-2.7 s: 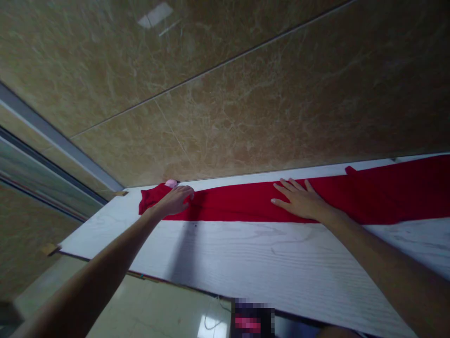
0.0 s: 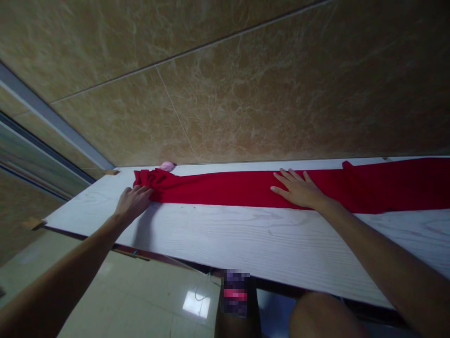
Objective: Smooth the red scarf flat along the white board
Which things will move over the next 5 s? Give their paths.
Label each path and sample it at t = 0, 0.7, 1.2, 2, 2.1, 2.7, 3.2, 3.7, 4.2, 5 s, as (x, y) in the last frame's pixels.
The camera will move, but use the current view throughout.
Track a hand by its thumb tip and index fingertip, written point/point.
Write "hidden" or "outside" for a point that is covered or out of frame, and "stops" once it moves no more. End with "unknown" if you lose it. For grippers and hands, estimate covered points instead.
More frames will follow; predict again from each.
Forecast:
left hand: (147, 198)/(152, 192) (198, 201)/(204, 194) (175, 199)/(184, 188) (164, 180)/(170, 170) (167, 184)/(174, 173) (163, 194)/(167, 176) (182, 197)/(186, 191) (194, 200)/(198, 198) (195, 206)/(199, 202) (233, 204)/(234, 189)

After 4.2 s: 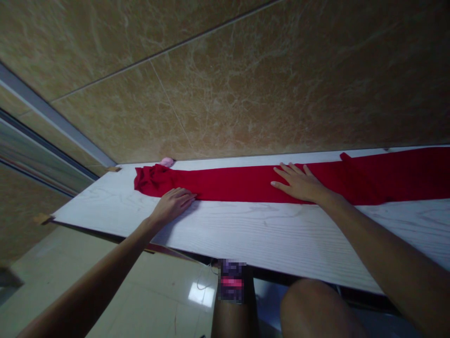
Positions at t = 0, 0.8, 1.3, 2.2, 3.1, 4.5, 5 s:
red fringed scarf: (287, 183) (287, 183) (288, 183) (288, 185) (274, 188) (276, 204) (285, 201)
left hand: (193, 199)/(197, 196) (230, 198)/(232, 183) (255, 200)/(255, 183) (255, 210)/(262, 195) (217, 184)/(216, 172) (140, 179)/(140, 178) (157, 181)/(155, 181)
right hand: (270, 183)/(273, 169) (268, 182)/(272, 169) (268, 183)/(271, 169) (269, 184)/(273, 170) (242, 189)/(248, 173) unknown

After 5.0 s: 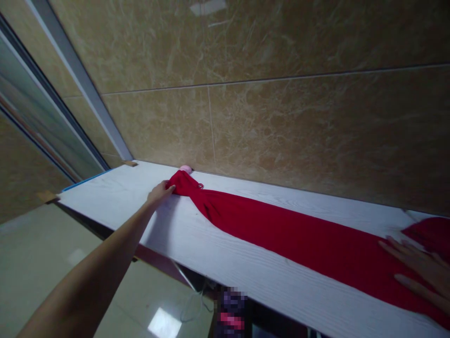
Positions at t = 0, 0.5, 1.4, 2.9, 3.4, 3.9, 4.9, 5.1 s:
red fringed scarf: (306, 240) (268, 229) (308, 237) (304, 238) (301, 236) (299, 234) (292, 233) (293, 234)
left hand: (174, 185)/(171, 184) (177, 188)/(176, 192) (178, 191)/(177, 190) (173, 190)/(173, 190) unknown
right hand: (397, 277)/(384, 247) (388, 269)/(375, 241) (349, 235)/(340, 217) (297, 244)/(290, 236) unknown

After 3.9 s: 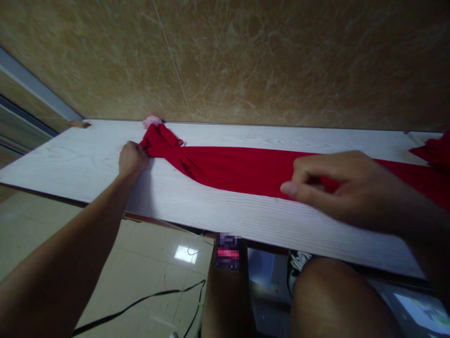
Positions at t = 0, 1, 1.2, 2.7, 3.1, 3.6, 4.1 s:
red fringed scarf: (288, 175) (281, 175) (283, 176) (274, 176) (272, 176) (272, 176) (269, 178)
right hand: (279, 196)/(311, 210) (288, 142)/(293, 115) (296, 136)/(300, 105) (291, 146)/(284, 132) (289, 145)/(281, 134) (289, 146)/(281, 134) (290, 150)/(279, 135)

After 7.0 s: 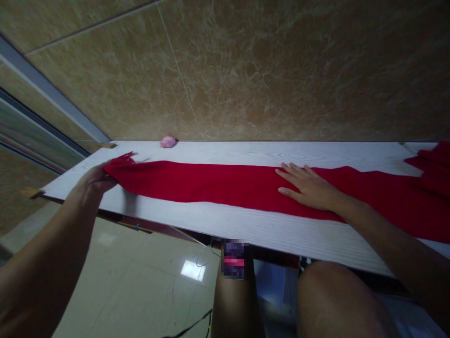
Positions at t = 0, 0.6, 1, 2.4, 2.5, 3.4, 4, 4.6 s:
red fringed scarf: (264, 188) (261, 191) (259, 191) (258, 192) (258, 192) (255, 191) (259, 188) (257, 188)
right hand: (277, 190)/(273, 172) (281, 194)/(275, 173) (281, 195)/(276, 174) (272, 190)/(266, 169) (267, 195)/(263, 175) (259, 199)/(256, 177) (259, 203)/(260, 175) (260, 204)/(261, 172)

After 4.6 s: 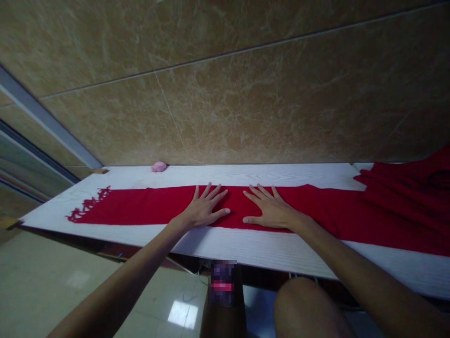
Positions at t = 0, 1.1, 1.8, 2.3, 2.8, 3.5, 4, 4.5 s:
red fringed scarf: (238, 207) (233, 207) (269, 213) (266, 212) (251, 211) (260, 210) (275, 211) (273, 211)
left hand: (231, 211)/(229, 191) (199, 199)/(197, 188) (245, 207)/(234, 191) (214, 199)/(214, 190) (118, 220)/(120, 222) (118, 216)/(119, 214) (205, 234)/(209, 226) (201, 226)/(205, 225)
right hand: (239, 222)/(242, 192) (239, 216)/(241, 192) (299, 222)/(289, 196) (327, 218)/(317, 193) (260, 195)/(257, 182) (260, 202)/(256, 188) (248, 228)/(244, 229) (247, 234)/(243, 229)

